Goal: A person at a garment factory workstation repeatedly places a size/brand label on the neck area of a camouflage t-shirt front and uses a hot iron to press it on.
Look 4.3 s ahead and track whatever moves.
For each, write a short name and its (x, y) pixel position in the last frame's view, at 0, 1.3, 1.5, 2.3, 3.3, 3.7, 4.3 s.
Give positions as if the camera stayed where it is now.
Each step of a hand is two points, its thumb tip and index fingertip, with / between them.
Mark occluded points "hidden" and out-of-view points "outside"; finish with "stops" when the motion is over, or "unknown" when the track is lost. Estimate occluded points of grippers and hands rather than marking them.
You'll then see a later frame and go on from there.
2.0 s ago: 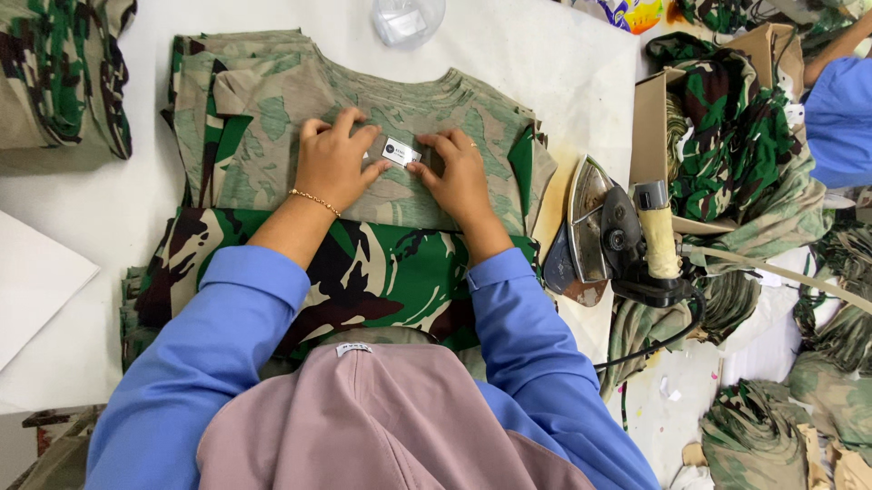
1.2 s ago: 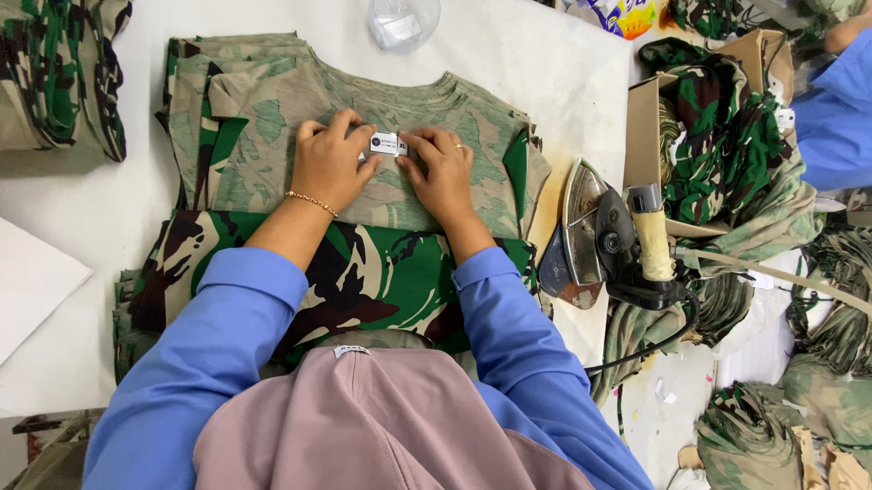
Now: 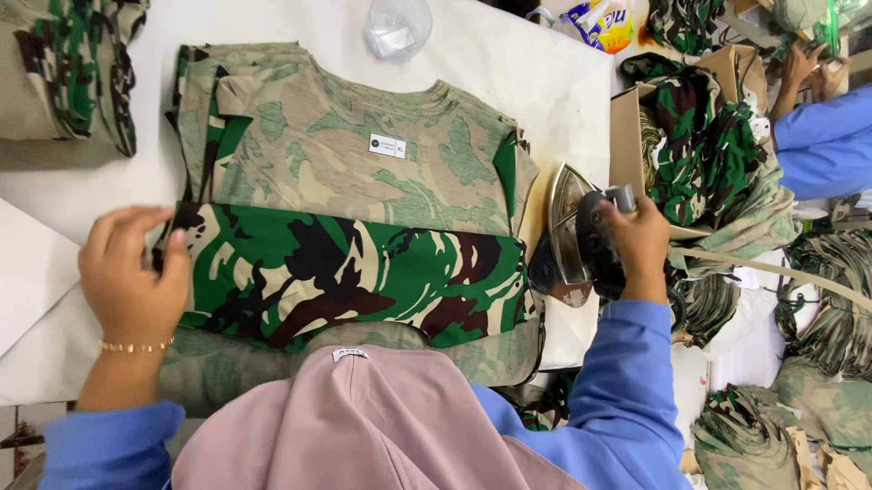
camouflage t-shirt panel: (354, 275) (354, 275) (354, 275) (362, 274) (378, 161) (379, 161) (372, 162)
left hand: (175, 236)/(169, 216) (229, 320)/(254, 304) (284, 312)/(294, 300) (380, 296)/(383, 289) (305, 73)/(291, 73) (306, 80)/(299, 91) (349, 144)/(369, 122)
right hand: (601, 203)/(622, 203) (574, 194)/(602, 197) (594, 213)/(631, 193) (410, 320)/(431, 298) (479, 116)/(485, 124) (455, 140)/(461, 130) (348, 216)/(349, 167)

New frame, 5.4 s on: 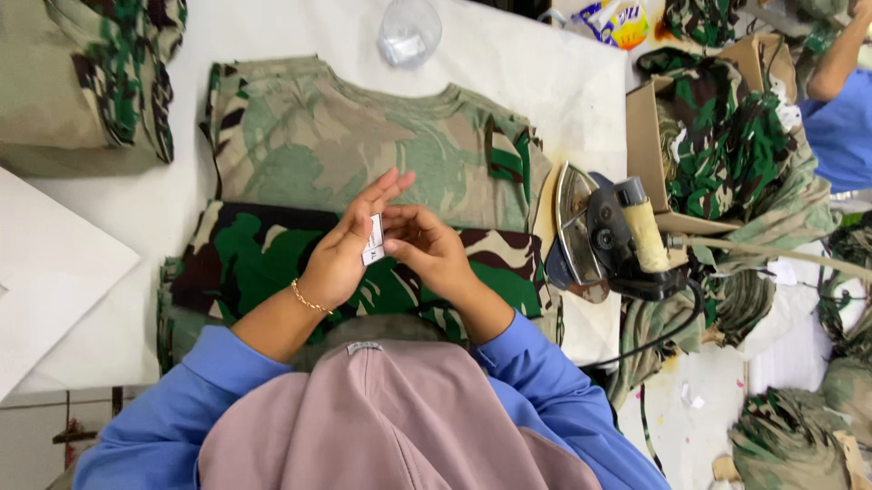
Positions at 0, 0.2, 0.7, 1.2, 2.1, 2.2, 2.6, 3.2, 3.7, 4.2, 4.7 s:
steam iron with taped handle: (613, 235) (613, 235) (613, 235) (613, 235) (613, 235) (613, 235) (613, 235) (604, 232) (435, 152) (500, 176) (618, 235)
white size label: (373, 240) (378, 249) (388, 247) (393, 148) (400, 144) stops
left hand: (364, 209)/(390, 170) (372, 238)/(394, 195) (388, 242)/(402, 218) (383, 169)/(379, 134) (380, 157)/(381, 132) (380, 157)/(381, 132) (377, 157)/(379, 134) (331, 280)/(336, 251) (334, 295)/(331, 262) (332, 295)/(329, 262) (407, 311)/(406, 278)
right hand: (380, 246)/(382, 211) (395, 243)/(395, 229) (387, 249)/(394, 236) (406, 152)/(413, 125) (406, 156)/(413, 134) (406, 157)/(413, 135) (403, 159)/(410, 137) (590, 206)/(616, 192) (393, 120)/(414, 90) (480, 118)/(513, 109) (621, 186)/(644, 184)

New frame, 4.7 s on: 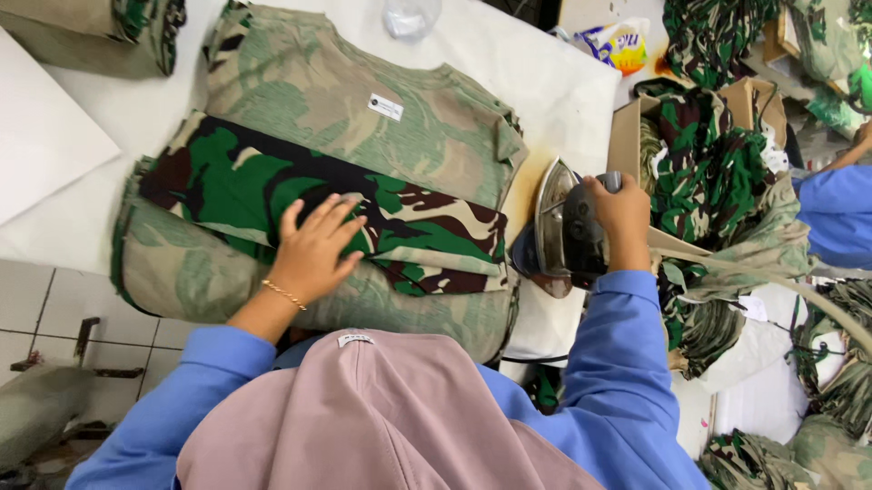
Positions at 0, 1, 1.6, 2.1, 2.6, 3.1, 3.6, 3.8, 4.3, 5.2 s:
bunch of white size labels: hidden hidden hidden hidden hidden hidden hidden hidden (391, 14) (353, 168)
camouflage t-shirt panel: (334, 204) (335, 210) (343, 198) (362, 146) (372, 116) (371, 116) stops
left hand: (359, 254)/(364, 222) (267, 207)/(270, 211) (237, 165)/(249, 157) (281, 93)/(276, 92) (302, 34)/(298, 33) (356, 97)/(365, 62) (353, 88)/(363, 55) (353, 87)/(363, 55) (355, 91)/(363, 57) (352, 169)/(370, 165)
right hand: (585, 176)/(610, 182) (446, 253)/(440, 240) (453, 229)/(451, 220) (455, 142)/(458, 139) (463, 108)/(465, 96) (429, 89)/(433, 80) (410, 39)/(410, 17) (412, 42)/(410, 22) (389, 25)/(388, 7) (361, 152)/(369, 131)

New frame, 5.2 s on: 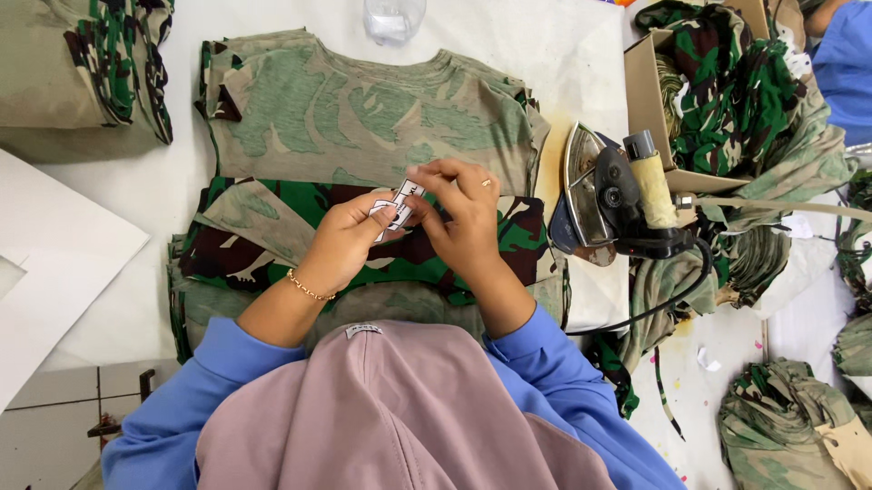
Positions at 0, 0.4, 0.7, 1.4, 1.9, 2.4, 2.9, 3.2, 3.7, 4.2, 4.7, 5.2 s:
steam iron with taped handle: (620, 193) (620, 193) (620, 193) (620, 193) (620, 193) (620, 193) (620, 193) (620, 193) (620, 193) (620, 193) (610, 192) (417, 122)
white size label: hidden hidden hidden (386, 227) (403, 171) (398, 115) (396, 117) stops
bunch of white size labels: (395, 210) (395, 216) (393, 219) (395, 207) (331, 184) (363, 135) (373, 148) (374, 147) (376, 149) (371, 145) (211, 193) (212, 256)
left hand: (391, 207)/(407, 197) (393, 213)/(410, 199) (391, 215)/(409, 202) (370, 183)/(404, 196) (345, 182)/(334, 179) (350, 134)/(364, 130) (362, 140)/(372, 139) (362, 140)/(373, 138) (363, 142)/(373, 139) (362, 139)/(372, 133) (227, 181)/(244, 173) (221, 235)/(240, 231)
right hand: (405, 196)/(409, 173) (416, 198)/(412, 196) (418, 202)/(413, 193) (388, 220)/(391, 226) (424, 164)/(426, 163) (400, 128)/(405, 112) (399, 126)/(409, 103) (396, 131)/(400, 109) (402, 135)/(403, 118) (435, 129)/(441, 113) (599, 155)/(615, 135) (377, 96)/(390, 71)

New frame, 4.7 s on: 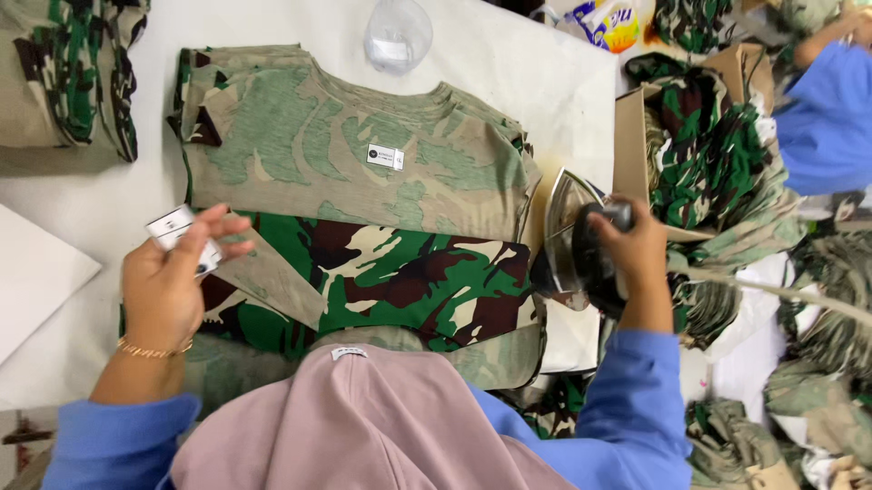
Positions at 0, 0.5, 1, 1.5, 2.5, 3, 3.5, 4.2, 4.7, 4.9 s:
steam iron with taped handle: (594, 250) (417, 169) (507, 201) (593, 240) (599, 244) stops
bunch of white size labels: (183, 237) (175, 301) (164, 315) (245, 309) (251, 198) (278, 80) (348, 177) (330, 124) (341, 231) (341, 246)
camouflage t-shirt panel: (365, 275) (365, 275) (365, 275) (365, 275) (380, 220) (376, 167) (368, 155) (366, 156) stops
left hand: (203, 226)/(223, 212) (189, 280)/(211, 273) (185, 295)/(199, 274) (258, 308)/(267, 294) (261, 207)/(260, 205) (269, 91)/(268, 82) (352, 173)/(345, 174) (320, 128)/(338, 101) (339, 201)/(367, 193) (341, 217)/(373, 214)
right hand: (591, 220)/(608, 201) (379, 143)/(395, 117) (482, 155)/(510, 140) (592, 206)/(624, 184) (510, 235)/(507, 228) (492, 124)/(496, 124) (389, 202)/(378, 180) (433, 167)/(445, 127) (344, 244)/(345, 212) (347, 260)/(351, 232)

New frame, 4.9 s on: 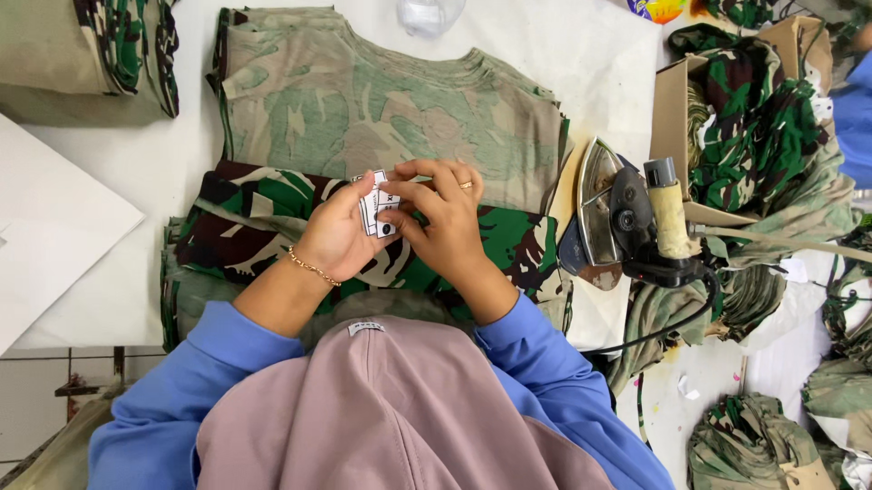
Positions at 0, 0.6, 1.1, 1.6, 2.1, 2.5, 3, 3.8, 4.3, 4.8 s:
steam iron with taped handle: (634, 218) (634, 218) (634, 218) (634, 218) (634, 218) (633, 214) (515, 139) (621, 202) (635, 219) (635, 219)
white size label: (386, 215) (421, 142) (412, 118) (417, 119) stops
bunch of white size labels: (372, 204) (328, 153) (389, 118) (391, 121) (372, 104) (261, 164) (177, 241) (184, 277) (333, 248) (278, 227)
camouflage t-shirt panel: (379, 249) (379, 249) (379, 249) (379, 249) (379, 249) (379, 249) (379, 249) (379, 249) (379, 249) (389, 232)
left hand: (373, 175)/(404, 174) (356, 155)/(361, 154) (395, 130)/(391, 107) (400, 134)/(399, 104) (388, 121)/(383, 90) (284, 166)/(284, 146) (214, 228)/(217, 214) (214, 264)/(221, 260) (334, 259)/(344, 230) (274, 238)/(285, 213)
right hand: (378, 215)/(383, 187) (440, 140)/(448, 136) (424, 137)/(430, 110) (425, 134)/(428, 106) (457, 137)/(466, 110) (642, 176)/(662, 170) (506, 110)/(534, 96) (628, 131)/(646, 155) (485, 224)/(500, 196) (499, 259)/(504, 251)

